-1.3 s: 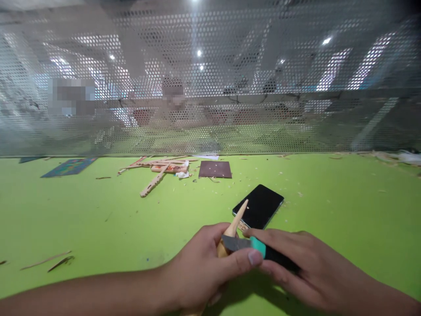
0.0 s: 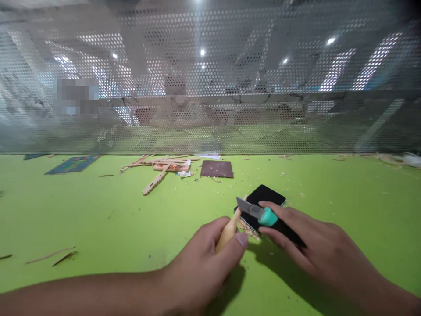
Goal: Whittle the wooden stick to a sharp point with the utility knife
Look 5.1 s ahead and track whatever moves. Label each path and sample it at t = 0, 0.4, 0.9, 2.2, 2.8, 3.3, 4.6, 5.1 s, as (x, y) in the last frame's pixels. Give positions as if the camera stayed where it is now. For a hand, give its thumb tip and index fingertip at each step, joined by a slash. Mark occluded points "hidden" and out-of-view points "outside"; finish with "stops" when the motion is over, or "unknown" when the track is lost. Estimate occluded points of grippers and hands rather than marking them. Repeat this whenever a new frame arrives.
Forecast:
tapered wooden stick: (228, 233) (227, 227) (230, 224) (233, 225) (236, 228) (235, 228) (234, 223) (232, 229)
black and teal utility knife: (270, 219) (270, 217) (268, 223) (277, 220) (266, 248) (265, 249) (262, 240) (267, 236)
left hand: (252, 233)/(247, 247) (247, 227)/(244, 242) (241, 223)/(242, 238) (251, 223)/(249, 244) (271, 250)/(253, 252) (264, 256)/(242, 259) (267, 245)/(253, 254) (263, 245)/(248, 247)
right hand: (269, 233)/(260, 209) (266, 228)/(259, 208) (265, 233)/(252, 215) (274, 235)/(265, 204) (267, 262)/(246, 234) (268, 266)/(251, 233) (264, 255)/(249, 220) (267, 248)/(250, 224)

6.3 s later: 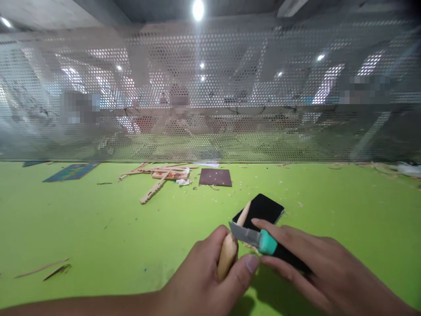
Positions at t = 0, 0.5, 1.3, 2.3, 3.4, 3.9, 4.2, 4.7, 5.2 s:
black and teal utility knife: (269, 244) (277, 229) (265, 257) (280, 220) (262, 254) (265, 243) (272, 229) (264, 245) (275, 230)
left hand: (257, 257)/(246, 264) (256, 253)/(241, 269) (260, 257)/(244, 269) (250, 238)/(246, 255) (249, 249)/(240, 263) (250, 240)/(242, 259) (252, 245)/(241, 261) (251, 247)/(241, 260) (254, 252)/(243, 257)
right hand: (270, 257)/(253, 224) (276, 244)/(268, 213) (265, 272)/(248, 237) (276, 234)/(267, 203) (266, 269)/(247, 233) (270, 260)/(257, 217) (273, 244)/(258, 209) (268, 259)/(253, 218) (275, 242)/(260, 211)

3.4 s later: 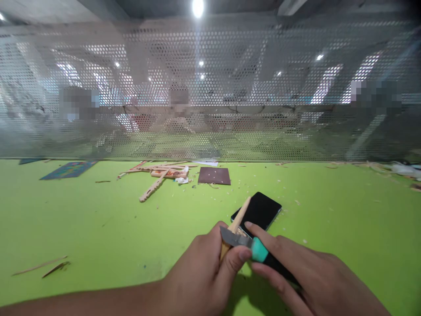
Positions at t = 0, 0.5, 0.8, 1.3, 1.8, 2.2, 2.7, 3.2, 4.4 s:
tapered wooden stick: (230, 232) (229, 233) (230, 235) (231, 235) (234, 240) (232, 236) (230, 238) stops
black and teal utility knife: (261, 251) (263, 240) (270, 226) (263, 242) (273, 227) (264, 254) (278, 226) (264, 251) (277, 228)
left hand: (247, 246)/(239, 259) (249, 237)/(240, 256) (251, 242)/(239, 257) (250, 244)/(239, 257) (252, 249)/(242, 254) (262, 258)/(243, 261) (256, 241)/(243, 265) (271, 263)/(254, 274) (255, 246)/(241, 270)
right hand: (263, 265)/(246, 230) (268, 257)/(255, 215) (271, 241)/(257, 206) (266, 255)/(251, 216) (273, 239)/(259, 209) (263, 264)/(244, 235) (275, 240)/(266, 204) (266, 266)/(246, 229) (274, 241)/(264, 207)

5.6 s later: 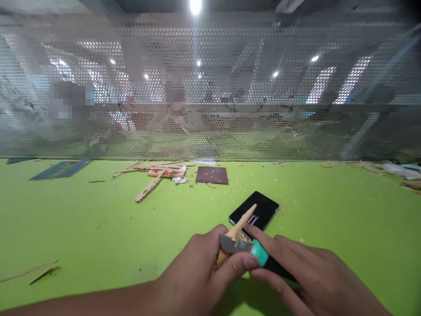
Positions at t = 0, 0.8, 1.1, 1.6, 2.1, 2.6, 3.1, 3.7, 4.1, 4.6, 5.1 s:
black and teal utility knife: (261, 255) (262, 247) (260, 249) (269, 228) (264, 242) (264, 245) (262, 247) (267, 242) (263, 249) (267, 235) (266, 242)
left hand: (256, 257)/(237, 268) (257, 251)/(241, 255) (252, 248)/(236, 261) (255, 248)/(247, 256) (258, 246)/(243, 268) (268, 255)/(260, 258) (254, 245)/(246, 266) (256, 248)/(243, 251) (253, 248)/(238, 255) (250, 237)/(239, 254) (263, 261)/(241, 245)
right hand: (264, 269)/(245, 230) (263, 258)/(246, 226) (260, 263)/(245, 226) (268, 243)/(255, 211) (264, 255)/(251, 216) (264, 256)/(246, 224) (262, 264)/(247, 222) (265, 254)/(249, 222) (263, 263)/(247, 226) (267, 247)/(257, 212) (265, 255)/(248, 222)

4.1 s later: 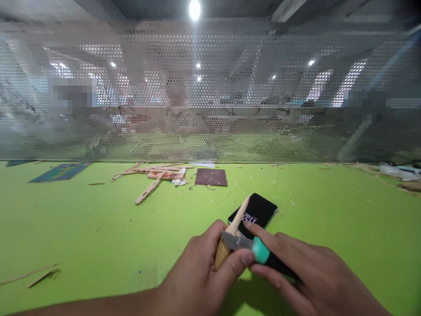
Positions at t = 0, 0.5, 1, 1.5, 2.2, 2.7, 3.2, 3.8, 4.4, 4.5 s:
black and teal utility knife: (262, 251) (265, 237) (265, 244) (261, 252) (262, 254) (263, 245) (264, 254) (278, 216) (269, 209) (268, 208)
left hand: (251, 250)/(237, 257) (248, 239)/(238, 256) (261, 263)/(240, 247) (259, 257)/(235, 259) (267, 263)/(239, 252) (258, 252)/(241, 254) (272, 269)/(255, 258) (252, 246)/(238, 261) (248, 236)/(241, 261) (236, 221)/(242, 257)
right hand: (262, 265)/(246, 228) (266, 249)/(255, 214) (263, 257)/(247, 224) (262, 267)/(245, 230) (262, 265)/(242, 229) (266, 261)/(253, 219) (263, 268)/(244, 228) (272, 227)/(263, 199) (264, 220)/(258, 196) (263, 219)/(258, 196)

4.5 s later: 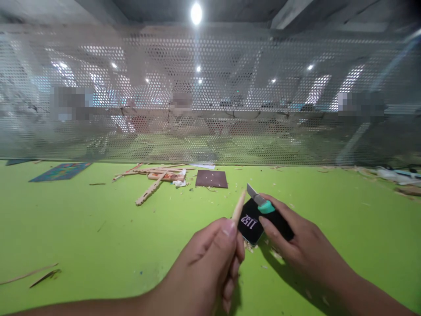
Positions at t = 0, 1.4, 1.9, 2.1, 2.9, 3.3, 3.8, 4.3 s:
tapered wooden stick: (232, 226) (224, 222) (226, 236) (227, 235) (230, 247) stops
black and teal utility knife: (268, 210) (270, 209) (270, 209) (270, 209) (277, 235) (266, 254) (269, 251) (282, 231)
left hand: (238, 221)/(243, 257) (237, 214)/(234, 265) (246, 246)/(249, 237) (244, 238)/(251, 247) (285, 281)/(248, 258) (279, 274)/(256, 261) (275, 260)/(243, 270) (268, 244)/(246, 268)
right hand: (264, 221)/(258, 198) (265, 220)/(259, 197) (263, 219)/(259, 197) (263, 219)/(258, 198) (275, 246)/(261, 209) (274, 269)/(250, 227) (272, 264)/(253, 222) (281, 243)/(269, 206)

